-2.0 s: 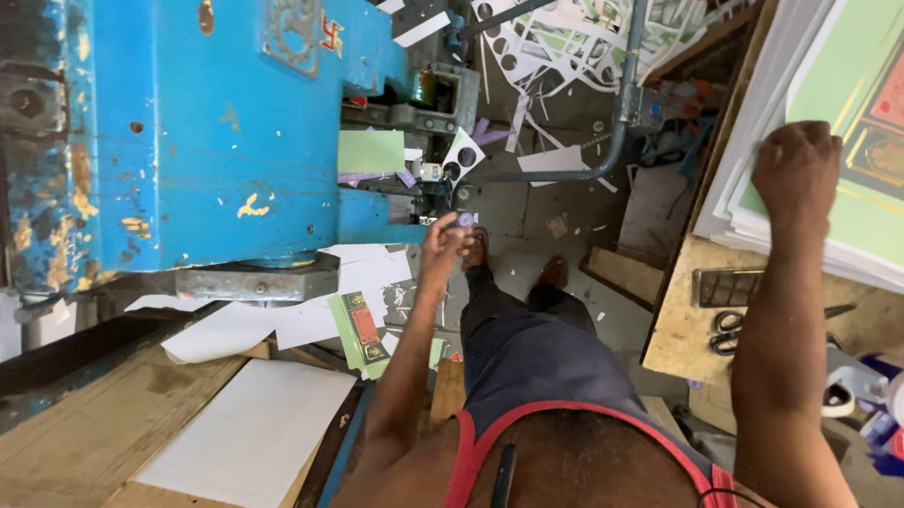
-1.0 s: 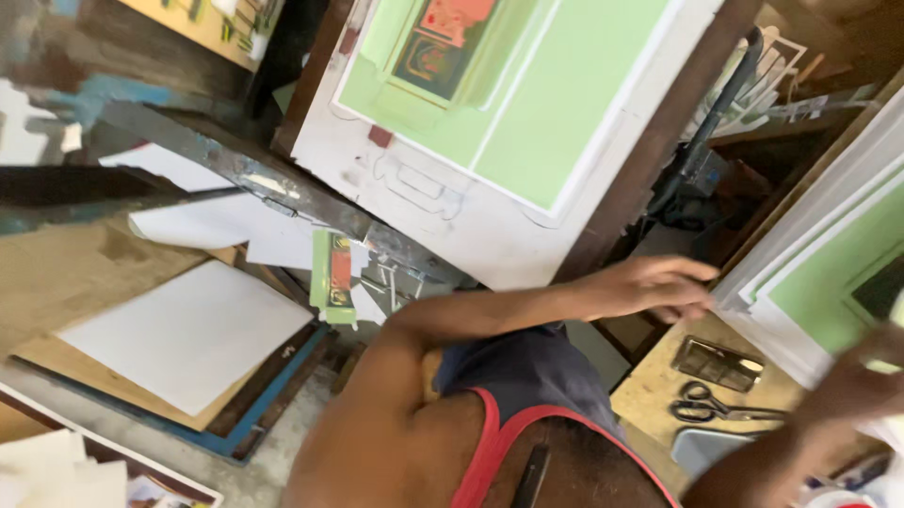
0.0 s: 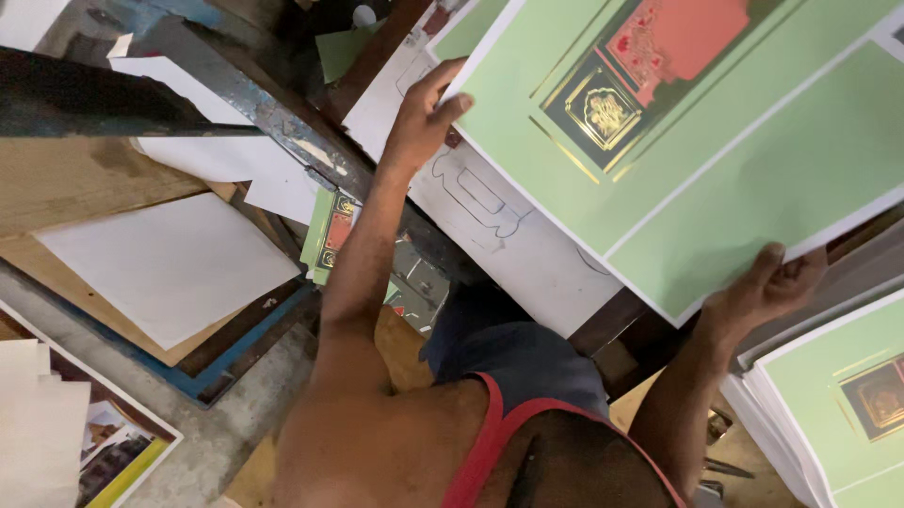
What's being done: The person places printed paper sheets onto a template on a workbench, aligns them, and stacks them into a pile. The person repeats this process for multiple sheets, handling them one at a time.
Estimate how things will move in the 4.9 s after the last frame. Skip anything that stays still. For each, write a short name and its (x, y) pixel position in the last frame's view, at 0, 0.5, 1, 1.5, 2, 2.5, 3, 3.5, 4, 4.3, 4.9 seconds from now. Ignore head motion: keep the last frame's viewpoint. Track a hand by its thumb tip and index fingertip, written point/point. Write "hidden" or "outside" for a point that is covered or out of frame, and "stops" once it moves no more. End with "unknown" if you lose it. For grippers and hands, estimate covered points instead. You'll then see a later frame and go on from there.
green printed sheet with red and gold panel: (692, 127) (643, 62) (654, 56) (651, 122) stops
green printed sheet with red and gold panel: (847, 409) (847, 409) (847, 409) (847, 409) (847, 409) (847, 409) (810, 378) (872, 385) (866, 447) (875, 455) (889, 368)
left hand: (475, 102)/(482, 62) (432, 63)/(416, 47) (415, 61)/(412, 50) (320, 214)/(311, 216) (470, 274)/(478, 280) (514, 233)/(516, 228) (579, 296)/(588, 292) (618, 394)/(628, 395) (660, 337)/(665, 340) (725, 354)/(731, 352) (808, 304)/(807, 305)
right hand: (775, 247)/(791, 239) (698, 180)/(719, 158) (728, 185)/(759, 178) (781, 198)/(795, 196) (795, 341)/(839, 341) (819, 356)/(822, 351) (823, 354)/(822, 344) (820, 359)/(823, 351) (801, 353)/(818, 351) (784, 349)/(812, 356) (696, 423)/(681, 409)

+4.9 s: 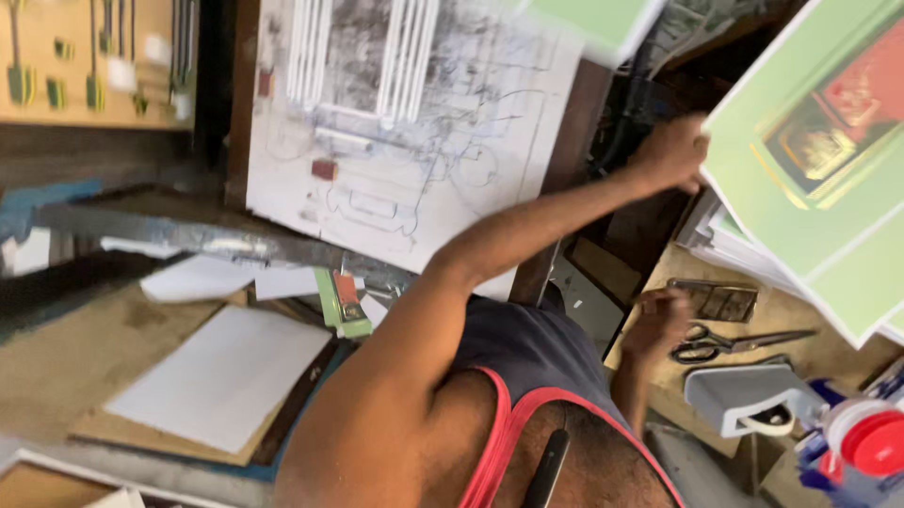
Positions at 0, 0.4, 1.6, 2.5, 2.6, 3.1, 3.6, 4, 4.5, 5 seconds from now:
green printed sheet with red and gold panel: (819, 155) (591, 72) (397, 16) hidden hidden hidden (398, 88) stops
green printed sheet with red and gold panel: hidden (760, 214) (760, 214) (760, 214) (760, 214) (760, 214) (706, 226) (765, 200) (865, 299) outside
left hand: (721, 132)/(728, 133) (354, 55)/(362, 34) (338, 131)/(285, 117) (418, 256)/(420, 247) (456, 250)/(460, 239) (468, 239)/(477, 229) (499, 310)/(517, 296) (561, 237)/(578, 231) (696, 230)/(711, 219) (746, 221)/(747, 215)
right hand: (687, 305)/(670, 298) (624, 210)/(617, 209) (600, 62)/(609, 52) (763, 197)/(778, 179) (752, 196)/(776, 181) (752, 205)/(753, 194) (754, 219)/(776, 194) (740, 232)/(759, 212) (725, 245)/(743, 214) (732, 243)/(747, 210)

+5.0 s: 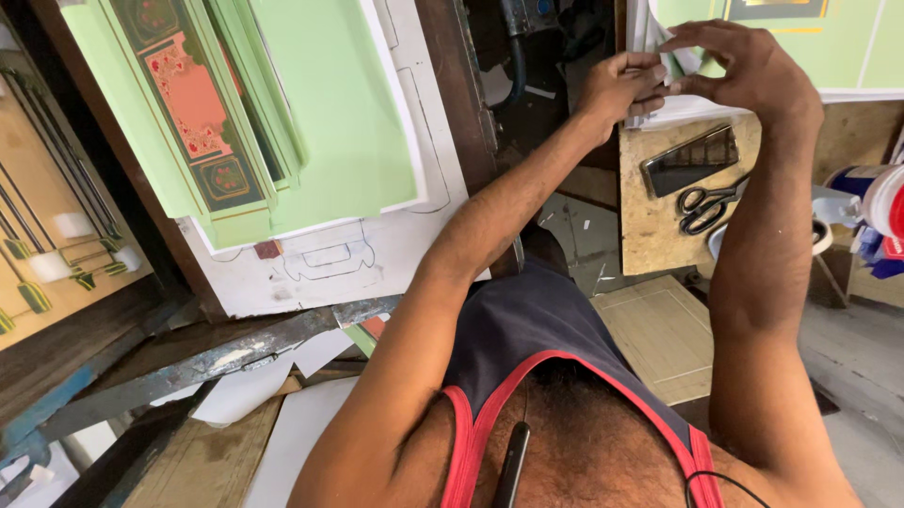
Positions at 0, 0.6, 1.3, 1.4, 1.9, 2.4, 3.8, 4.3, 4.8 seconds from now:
green printed sheet with red and gold panel: (805, 40) (794, 10) (703, 0) outside (345, 106) (252, 86) (280, 78) (286, 69) (292, 95)
left hand: (675, 57)/(674, 51) (677, 56)/(681, 47) outside (622, 17)/outside (294, 154)/(272, 127) (221, 215)/(201, 211) (209, 218)/(186, 206) (215, 219)/(200, 216) (218, 236)/(215, 231)
right hand: (674, 87)/(671, 46) (678, 87)/(677, 43) outside (894, 68)/outside (614, 115)/(625, 56) (442, 82)/(425, 24) (407, 17)/outside (401, 16)/outside (411, 56)/(415, 1)

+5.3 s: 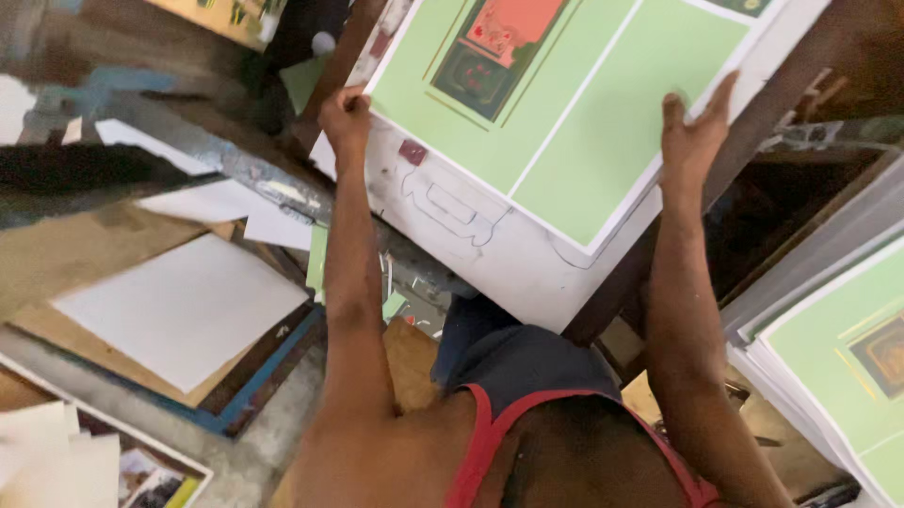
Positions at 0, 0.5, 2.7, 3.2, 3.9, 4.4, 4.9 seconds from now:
green printed sheet with red and gold panel: (558, 85) (570, 87) hidden (522, 108) (522, 108) (522, 108) hidden
green printed sheet with red and gold panel: (847, 367) (847, 367) (857, 386) (838, 349) (816, 306) (648, 134) (566, 59)
left hand: (366, 85)/(364, 76) (351, 96)/(335, 86) (564, 371)/(571, 369) (652, 326)/(664, 324) (694, 240)/(735, 211) (451, 113)/(453, 71) (371, 53)/(346, 37)
right hand: (672, 97)/(744, 58) (678, 166)/(686, 151) (783, 326)/(806, 316) (848, 381)/(877, 375) (762, 424)/(785, 418) (755, 253)/(776, 234) (639, 171)/(663, 140)

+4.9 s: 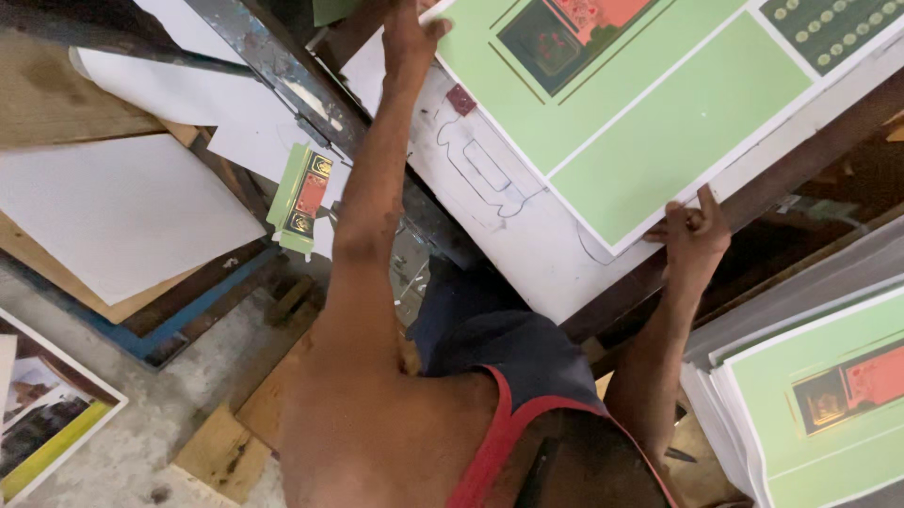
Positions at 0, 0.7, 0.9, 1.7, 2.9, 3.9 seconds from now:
green printed sheet with red and gold panel: (650, 85) (671, 18) stops
green printed sheet with red and gold panel: (833, 409) (833, 409) (833, 409) (833, 409) outside outside
left hand: (455, 13)/outside (372, 46)/(348, 14) (279, 145)/(259, 133) (444, 244)/(438, 252) (578, 364)/(571, 367) (694, 302)/(711, 286)
right hand: (675, 207)/(702, 185) (687, 211)/(685, 208) (692, 214)/(692, 211) (766, 313)/(795, 313) (735, 346)/(755, 350) (720, 457)/(736, 463)

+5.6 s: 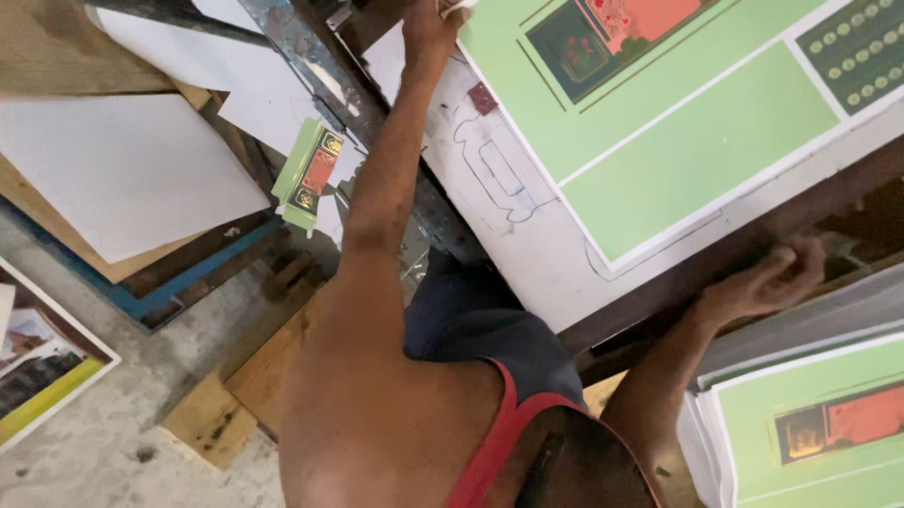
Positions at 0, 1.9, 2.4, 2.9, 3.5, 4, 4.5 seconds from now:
green printed sheet with red and gold panel: (678, 99) hidden hidden (663, 126) stops
green printed sheet with red and gold panel: (819, 430) (819, 430) (829, 474) (831, 446) (834, 411) (800, 237) (719, 93)
left hand: (471, 1)/outside (517, 217)/(518, 214) (551, 333)/(557, 335) (630, 344)/(636, 345) (697, 309)/(732, 290) (553, 101)/(577, 51) (491, 13)/outside

